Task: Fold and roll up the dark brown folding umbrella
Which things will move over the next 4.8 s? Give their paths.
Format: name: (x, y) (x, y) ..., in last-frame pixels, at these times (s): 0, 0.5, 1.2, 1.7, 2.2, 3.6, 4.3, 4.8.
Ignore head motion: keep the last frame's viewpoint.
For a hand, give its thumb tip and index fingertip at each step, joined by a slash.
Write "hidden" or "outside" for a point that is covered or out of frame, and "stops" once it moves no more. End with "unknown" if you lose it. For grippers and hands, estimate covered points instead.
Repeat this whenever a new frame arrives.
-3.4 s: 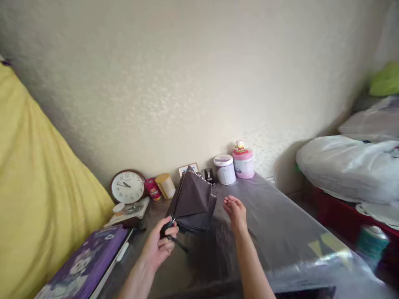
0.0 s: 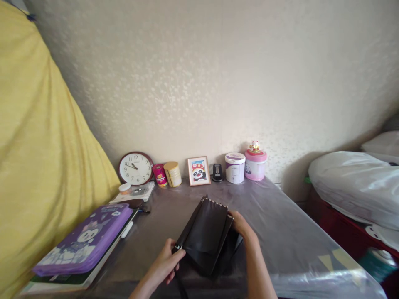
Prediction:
dark brown folding umbrella: (205, 235) (207, 237) (206, 231) (196, 229) (198, 234) (192, 234) (189, 231) (195, 232)
left hand: (185, 249)/(181, 244) (186, 257)/(185, 248) (195, 245)/(192, 222) (178, 227)/(175, 245) (176, 228)/(174, 243) (177, 234)/(180, 232) (175, 229)/(182, 233) (179, 231)/(183, 234)
right hand: (226, 219)/(223, 215) (227, 205)/(227, 207) (217, 198)/(217, 195) (216, 204)/(217, 202) (228, 213)/(229, 218) (212, 201)/(211, 196) (189, 208)/(190, 196) (215, 208)/(212, 204)

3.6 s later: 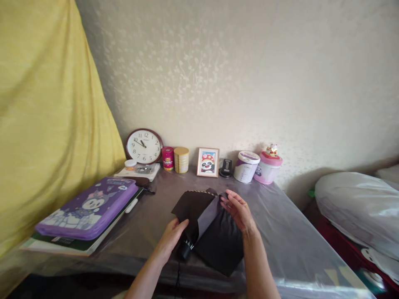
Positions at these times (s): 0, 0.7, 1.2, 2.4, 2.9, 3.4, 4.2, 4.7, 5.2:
left hand: (188, 221)/(189, 220) (187, 216)/(191, 221) (191, 219)/(191, 222) (188, 222)/(181, 233) (188, 220)/(185, 230) (188, 225)/(187, 230) (185, 217)/(187, 225) (187, 222)/(189, 220) (185, 220)/(186, 218)
right hand: (230, 196)/(227, 191) (203, 199)/(205, 187) (227, 203)/(223, 199) (248, 227)/(245, 225) (234, 205)/(230, 197) (199, 196)/(197, 187) (194, 212)/(189, 206) (198, 209)/(196, 204) (242, 237)/(232, 231)

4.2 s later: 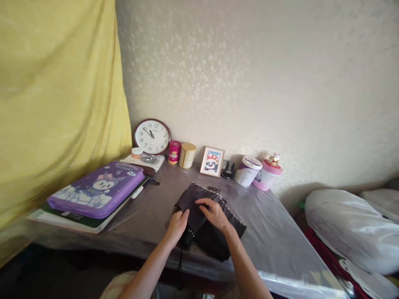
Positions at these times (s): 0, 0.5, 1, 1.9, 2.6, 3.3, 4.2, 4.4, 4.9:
left hand: (191, 209)/(192, 217) (192, 214)/(192, 213) (191, 213)/(191, 211) (193, 215)/(190, 223) (190, 222)/(188, 224) (192, 218)/(192, 217) (192, 214)/(190, 213) (196, 226)/(191, 217) (194, 231)/(191, 225)
right hand: (200, 206)/(196, 200) (203, 204)/(200, 200) (242, 234)/(233, 228) (239, 248)/(232, 245) (213, 204)/(208, 203) (196, 199)/(192, 196) (206, 214)/(206, 206) (207, 214)/(205, 206) (235, 212)/(231, 209)

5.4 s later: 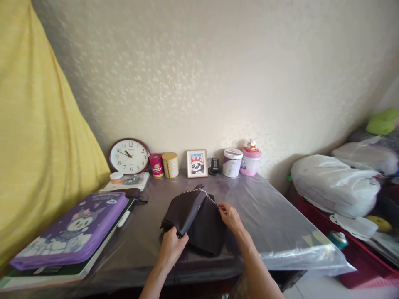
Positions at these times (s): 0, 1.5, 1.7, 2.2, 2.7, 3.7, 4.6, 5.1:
dark brown folding umbrella: (194, 218) (200, 226) (200, 226) (199, 224) (200, 224) (194, 226) (197, 226) (197, 226)
left hand: (185, 232)/(184, 232) (187, 225)/(188, 221) (184, 220)/(184, 214) (182, 214)/(184, 213) (178, 210)/(182, 211) (174, 206)/(184, 203) (177, 211)/(186, 212) (178, 211)/(184, 213)
right hand: (221, 208)/(217, 207) (228, 220)/(227, 214) (232, 229)/(228, 218) (233, 261)/(220, 247) (228, 248)/(222, 251) (184, 203)/(181, 204) (206, 206)/(202, 205) (224, 273)/(213, 254)

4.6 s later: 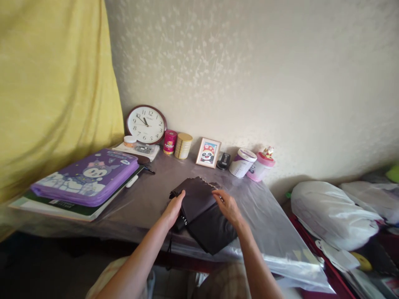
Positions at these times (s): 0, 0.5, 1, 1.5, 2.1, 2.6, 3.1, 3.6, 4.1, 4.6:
right hand: (215, 196)/(211, 194) (220, 259)/(214, 240) (224, 249)/(213, 238) (222, 246)/(214, 240) (230, 237)/(222, 232) (214, 200)/(208, 198) (197, 188)/(192, 188) (194, 193)/(190, 191) (215, 196)/(211, 194) (220, 246)/(217, 238)

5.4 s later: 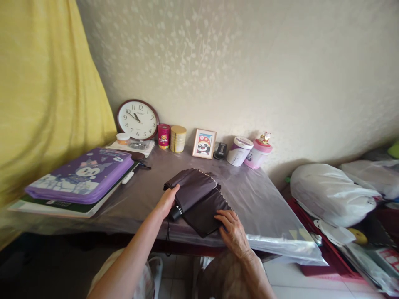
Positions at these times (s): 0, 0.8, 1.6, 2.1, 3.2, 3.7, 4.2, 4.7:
left hand: (180, 185)/(182, 187) (176, 183)/(179, 183) (176, 180)/(182, 183) (183, 185)/(185, 181) (177, 184)/(175, 193) (177, 184)/(179, 188) stops
right hand: (224, 226)/(214, 218) (227, 217)/(217, 210) (209, 182)/(204, 181) (194, 170)/(190, 170) (205, 181)/(201, 181) (215, 239)/(209, 222) (215, 234)/(204, 219) (220, 226)/(210, 219)

